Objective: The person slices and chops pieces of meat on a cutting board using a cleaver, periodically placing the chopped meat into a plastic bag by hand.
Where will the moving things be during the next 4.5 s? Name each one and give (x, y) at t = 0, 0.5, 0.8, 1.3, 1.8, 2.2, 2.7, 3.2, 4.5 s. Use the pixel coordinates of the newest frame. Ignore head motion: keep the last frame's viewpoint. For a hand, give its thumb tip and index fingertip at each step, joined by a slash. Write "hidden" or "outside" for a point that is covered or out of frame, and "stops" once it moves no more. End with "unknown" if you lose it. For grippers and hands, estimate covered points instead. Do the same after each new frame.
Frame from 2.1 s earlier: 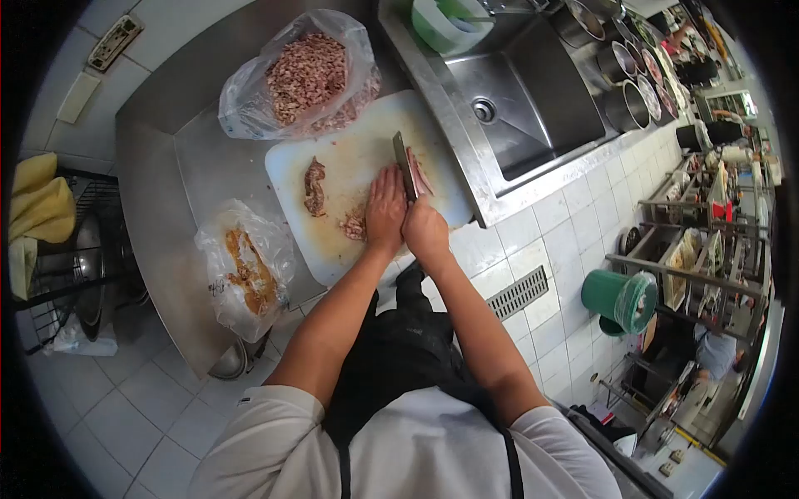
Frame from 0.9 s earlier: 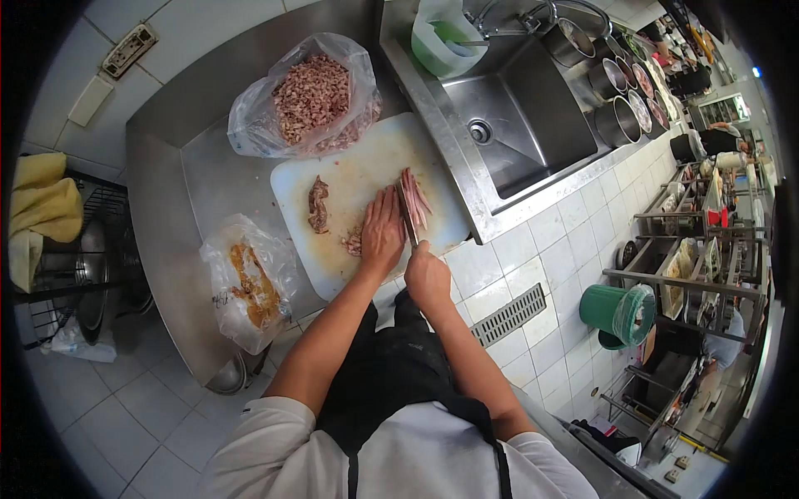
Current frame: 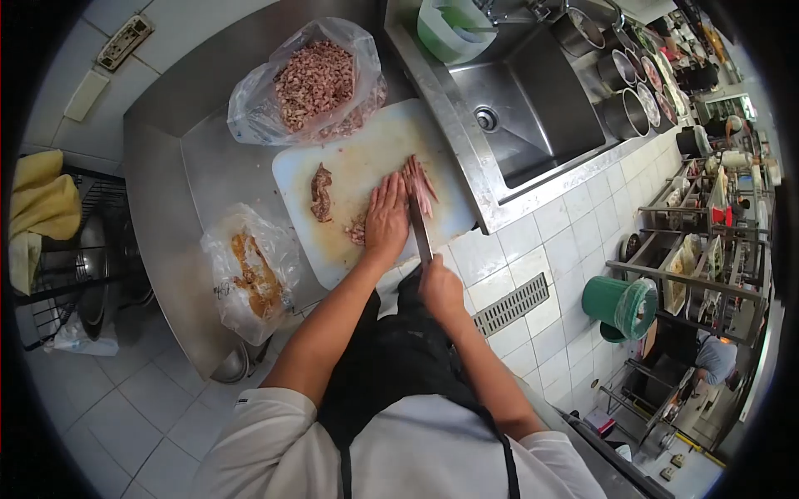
steel cleaver: (419, 231) (410, 207) (409, 203) (401, 176) (408, 188) (416, 229) (419, 232) (408, 215) (405, 195)
left hand: (405, 203)/(400, 178) (394, 202)/(395, 183) (394, 202)/(397, 184) (389, 203)/(394, 194) (402, 220)/(403, 197) (399, 217)/(400, 193) (401, 221)/(397, 200) (393, 212)/(395, 195) (395, 214)/(396, 192)
right hand: (430, 269)/(435, 268) (420, 244)/(425, 246) (418, 244)/(422, 244) (411, 216)/(416, 210) (414, 224)/(422, 223) (427, 269)/(431, 267) (429, 268)/(437, 270) (416, 258)/(420, 257) (409, 237)/(415, 235)

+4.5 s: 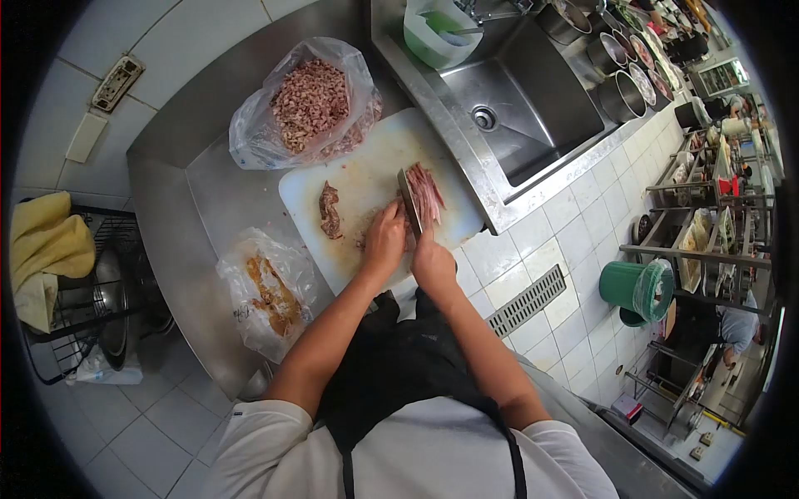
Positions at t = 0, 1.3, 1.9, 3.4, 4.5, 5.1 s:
steel cleaver: (411, 205) (411, 222) (409, 211) (412, 234) (430, 256) (408, 232)
right hand: (419, 246)/(425, 242) (427, 262)/(430, 260) (421, 249)/(427, 245) (428, 272)/(430, 271) (448, 288)/(456, 288) (426, 266)/(429, 266)

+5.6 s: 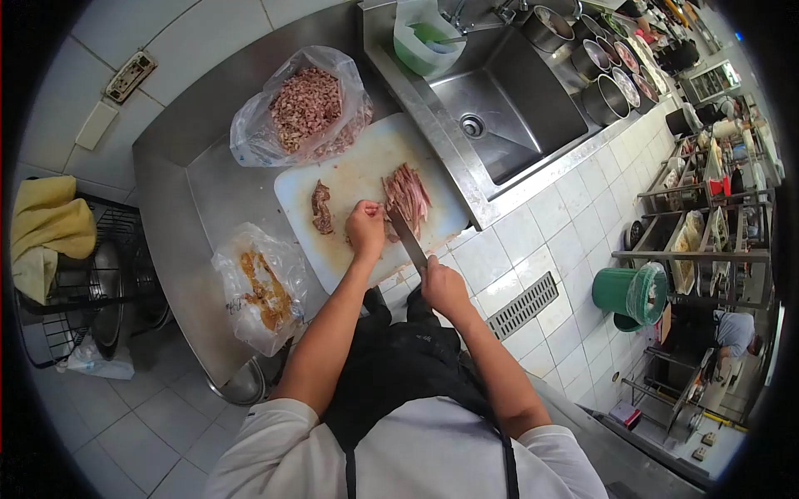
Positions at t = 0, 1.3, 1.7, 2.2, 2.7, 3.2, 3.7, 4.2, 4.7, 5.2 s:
steel cleaver: (407, 240) (397, 221) (385, 196) (407, 240) (409, 212) (445, 201) (466, 224) (456, 232) (436, 230) (435, 229)
pink meat cut into strips: (406, 197) (406, 197) (406, 195) (406, 197) (390, 212) (406, 202) (407, 187) (394, 196) (375, 208) (388, 199)
left hand: (379, 209)/(376, 206) (383, 205)/(378, 203) (381, 208)/(378, 205) (381, 207)/(379, 202) (392, 220)/(396, 215) (379, 206)/(364, 197) (428, 193)/(399, 175) (389, 210)/(393, 183) (365, 252)/(371, 231) (393, 217)/(386, 178)
right hand: (427, 271)/(432, 269) (416, 257)/(419, 255) (403, 233)/(407, 228) (424, 271)/(429, 270) (420, 241)/(430, 243) (455, 238)/(461, 235) (480, 260)/(485, 259) (476, 264)/(481, 263) (459, 262)/(465, 260) (456, 262)/(462, 262)

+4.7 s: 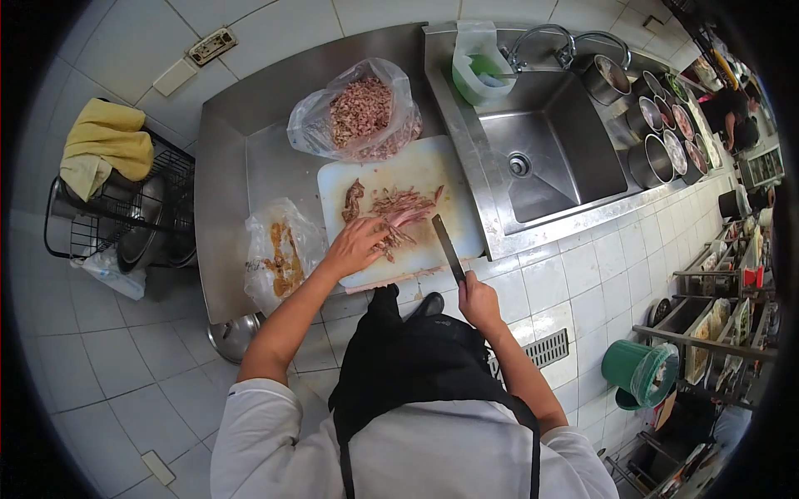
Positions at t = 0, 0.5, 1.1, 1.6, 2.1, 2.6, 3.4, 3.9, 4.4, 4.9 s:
steel cleaver: (448, 248) (447, 247) (454, 213) (465, 230) (465, 231) (455, 224) (457, 227) (439, 223) (433, 213) (440, 232)
pink meat cut into strips: (397, 213) (410, 208) (413, 202) (419, 217) (411, 217) (416, 206) (409, 208) (410, 208) (400, 204) (401, 204)
left hand: (378, 250)/(388, 233) (412, 227)/(413, 189) (436, 206)/(426, 189) (434, 175)/(433, 171) (413, 239)/(428, 197) (424, 229)/(425, 192) (404, 215)/(399, 200) (411, 223)/(414, 194) (422, 210)/(424, 200) (420, 208)/(421, 198)
right hand: (461, 284)/(468, 284) (458, 283)/(464, 284) (463, 249)/(468, 249) (466, 264)/(472, 263) (468, 267)/(474, 265) (459, 260)/(465, 263) (462, 263)/(467, 265) (448, 259)/(453, 261) (444, 252)/(447, 253) (452, 270)/(455, 269)

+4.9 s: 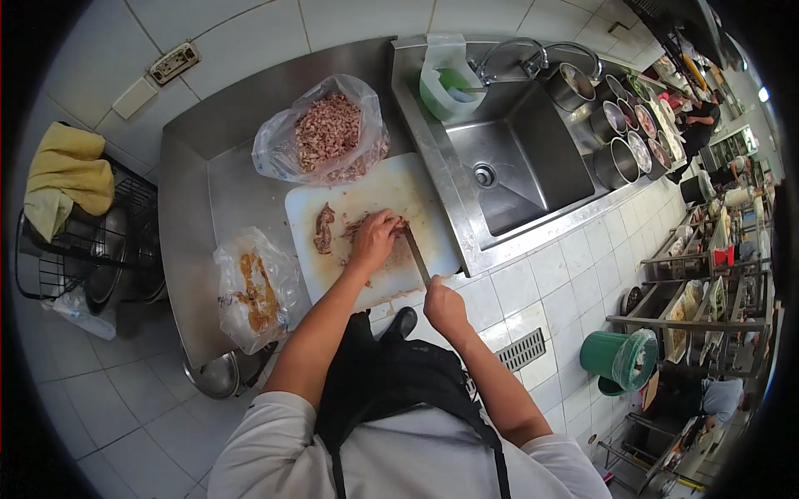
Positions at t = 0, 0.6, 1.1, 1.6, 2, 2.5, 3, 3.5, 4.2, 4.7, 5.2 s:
steel cleaver: (417, 253) (400, 225) (404, 239) (397, 221) (407, 242) (395, 224) (397, 232) (397, 222) (406, 232) (396, 238) (400, 250)
left hand: (395, 230)/(395, 221) (387, 235)/(390, 228) (387, 241)/(385, 219) (385, 240)/(386, 220) (384, 235)/(383, 216) (383, 234)/(385, 218) (391, 265)/(385, 219) (393, 260)/(390, 221) (382, 264)/(374, 255) (386, 239)/(380, 215) (386, 239)/(382, 216)
right hand: (433, 290)/(435, 289) (415, 263)/(417, 259) (418, 277)/(424, 278) (410, 260)/(413, 258) (420, 280)/(425, 280) (407, 262)/(410, 260) (408, 270)/(413, 269) (403, 255)/(412, 255) (411, 265)/(419, 268) (408, 275)/(413, 277) (409, 284)/(415, 285)

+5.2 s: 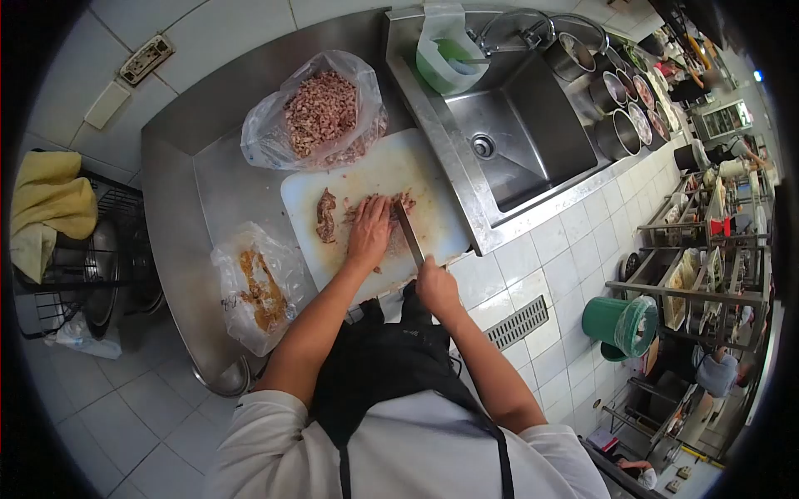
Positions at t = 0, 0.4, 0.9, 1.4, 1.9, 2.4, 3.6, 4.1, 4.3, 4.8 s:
steel cleaver: (408, 233) (407, 223) (397, 212) (413, 244) (403, 221) (388, 198) (394, 214) (406, 245) (406, 235) (393, 223)
right hand: (421, 268)/(427, 269) (421, 259)/(427, 262) (413, 249)/(416, 249) (427, 279)/(434, 281) (418, 258)/(423, 261) (400, 233)/(406, 235) (407, 251)/(412, 252) (418, 279)/(426, 280) (419, 270)/(427, 273) (409, 260)/(414, 262)

